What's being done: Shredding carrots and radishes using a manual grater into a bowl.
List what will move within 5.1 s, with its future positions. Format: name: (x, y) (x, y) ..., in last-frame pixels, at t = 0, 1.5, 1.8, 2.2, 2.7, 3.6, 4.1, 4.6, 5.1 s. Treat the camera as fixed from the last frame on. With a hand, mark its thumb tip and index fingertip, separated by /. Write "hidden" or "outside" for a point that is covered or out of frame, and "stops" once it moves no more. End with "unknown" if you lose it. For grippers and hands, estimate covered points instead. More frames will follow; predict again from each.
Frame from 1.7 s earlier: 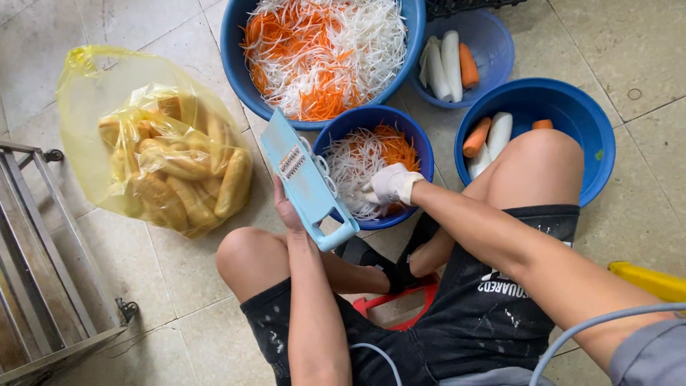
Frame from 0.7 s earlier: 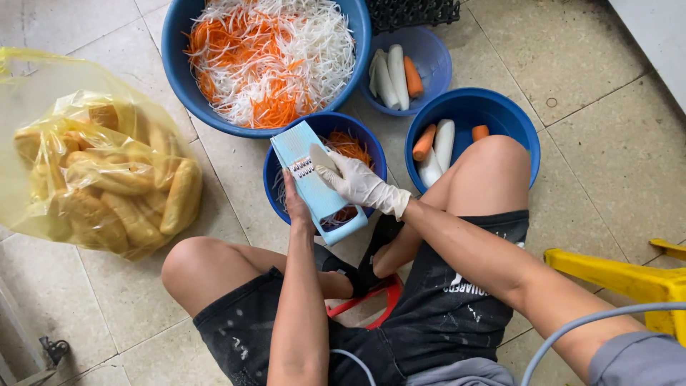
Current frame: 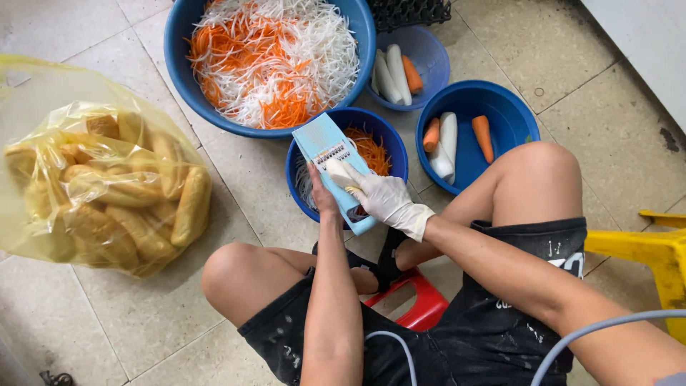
peeled white radish piece: (340, 174) (325, 170) (290, 123) (315, 153) (300, 136) (312, 157) (313, 153) (336, 193) (331, 193)
left hand: (308, 165)/(328, 153) (297, 169)/(322, 167) (297, 169)/(322, 168) (299, 166)/(326, 170) (299, 168)/(324, 172) (303, 164)/(330, 174) (298, 167)/(319, 163) stops
right hand: (352, 195)/(345, 161) (330, 189)/(328, 158) (295, 140)/(295, 115) (317, 164)/(318, 139) (299, 144)/(300, 124) (313, 166)/(315, 147) (317, 162)/(316, 141) (343, 206)/(341, 185) (337, 203)/(334, 184)

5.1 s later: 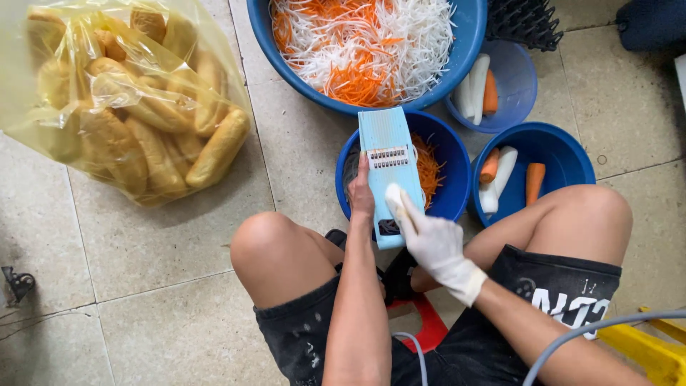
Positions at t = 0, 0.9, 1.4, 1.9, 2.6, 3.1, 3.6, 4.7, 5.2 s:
peeled white radish piece: (396, 202) (395, 172) (398, 180) (403, 190) (390, 136) (388, 126) (386, 106) (405, 195) (407, 185)
left hand: (361, 155)/(382, 156) (362, 156)/(382, 159) (365, 157)/(386, 161) (366, 156)/(385, 159) (366, 154)/(386, 158) (367, 155)/(388, 163) (368, 153)/(387, 162) (370, 156)/(388, 158) (374, 157)/(397, 160)
right hand: (399, 215)/(401, 192) (399, 176)/(401, 166) (403, 186)/(406, 178) (406, 196)/(410, 189) (388, 129)/(391, 134) (388, 117)/(393, 128) (384, 100)/(391, 108) (407, 202)/(412, 200) (408, 183)/(411, 183)

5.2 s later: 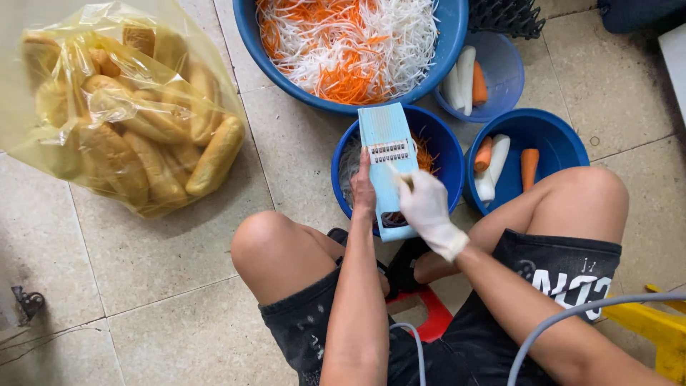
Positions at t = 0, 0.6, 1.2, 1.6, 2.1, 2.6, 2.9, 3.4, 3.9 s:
light blue grater: (391, 170) (389, 170) (390, 169) (391, 168) (393, 165) (393, 170) (388, 174) (429, 32) outside
peeled white radish piece: (396, 174) (394, 151) (389, 127) (402, 175) (412, 168) hidden hidden hidden hidden
left hand: (362, 149)/(385, 152) (361, 151)/(382, 155) (363, 151)/(382, 155) (363, 150)/(385, 154) (363, 147)/(385, 150) (359, 144)/(379, 140) (355, 154)/(390, 139) (333, 139)/(337, 140) (319, 123)/(316, 138)
right hand: (396, 172)/(400, 172) (389, 149)/(391, 153) (385, 124)/(387, 126) (401, 177)/(401, 175) (409, 169)/(407, 164) (415, 104)/(413, 99) (419, 160)/(401, 176) (463, 46)/(445, 61) (456, 34)/(459, 17)

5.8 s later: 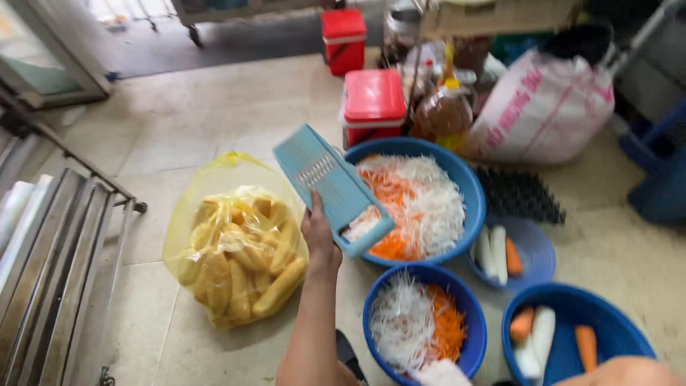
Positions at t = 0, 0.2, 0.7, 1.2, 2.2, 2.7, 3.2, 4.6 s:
light blue grater: (330, 188) (314, 180) (262, 187) (274, 196) (294, 203) (288, 202) (249, 201) (324, 232)
dark blue plastic bucket: (424, 324) (425, 325) (409, 300) (364, 183) (408, 154) (416, 143) (378, 159) (435, 326)
batch of shredded radish and carrot: (418, 322) (416, 323) (392, 246) (390, 226) (385, 190) (385, 190) hidden hidden
left hand: (313, 194)/(324, 191) (297, 190)/(306, 181) (251, 212)/(260, 203) (263, 208)/(265, 201) (273, 210)/(290, 205) (269, 209)/(287, 203) (232, 213)/(251, 186) (276, 218)/(290, 218)
right hand: outside outside/(430, 382) (393, 282)/(393, 263) (412, 175)/(409, 175) (450, 165)/(431, 161) (464, 143)/(445, 135) (390, 174)/(391, 161) outside/(418, 380)

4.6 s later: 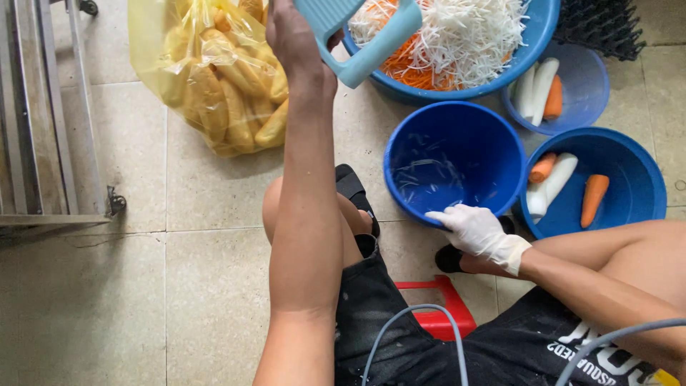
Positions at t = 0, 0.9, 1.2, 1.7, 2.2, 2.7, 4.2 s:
light blue grater: (348, 21) outside outside outside outside (319, 25) (396, 33)
dark blue plastic bucket: (456, 164) (417, 173) stops
left hand: outside outside outside outside outside (299, 26)/(298, 35) (378, 25)/(382, 49)
right hand: (444, 224)/(432, 211) (482, 100)/(477, 111) (431, 148)/(429, 146) (436, 136)/(437, 139) (493, 54)/(490, 51) outside (462, 142)/(477, 120)

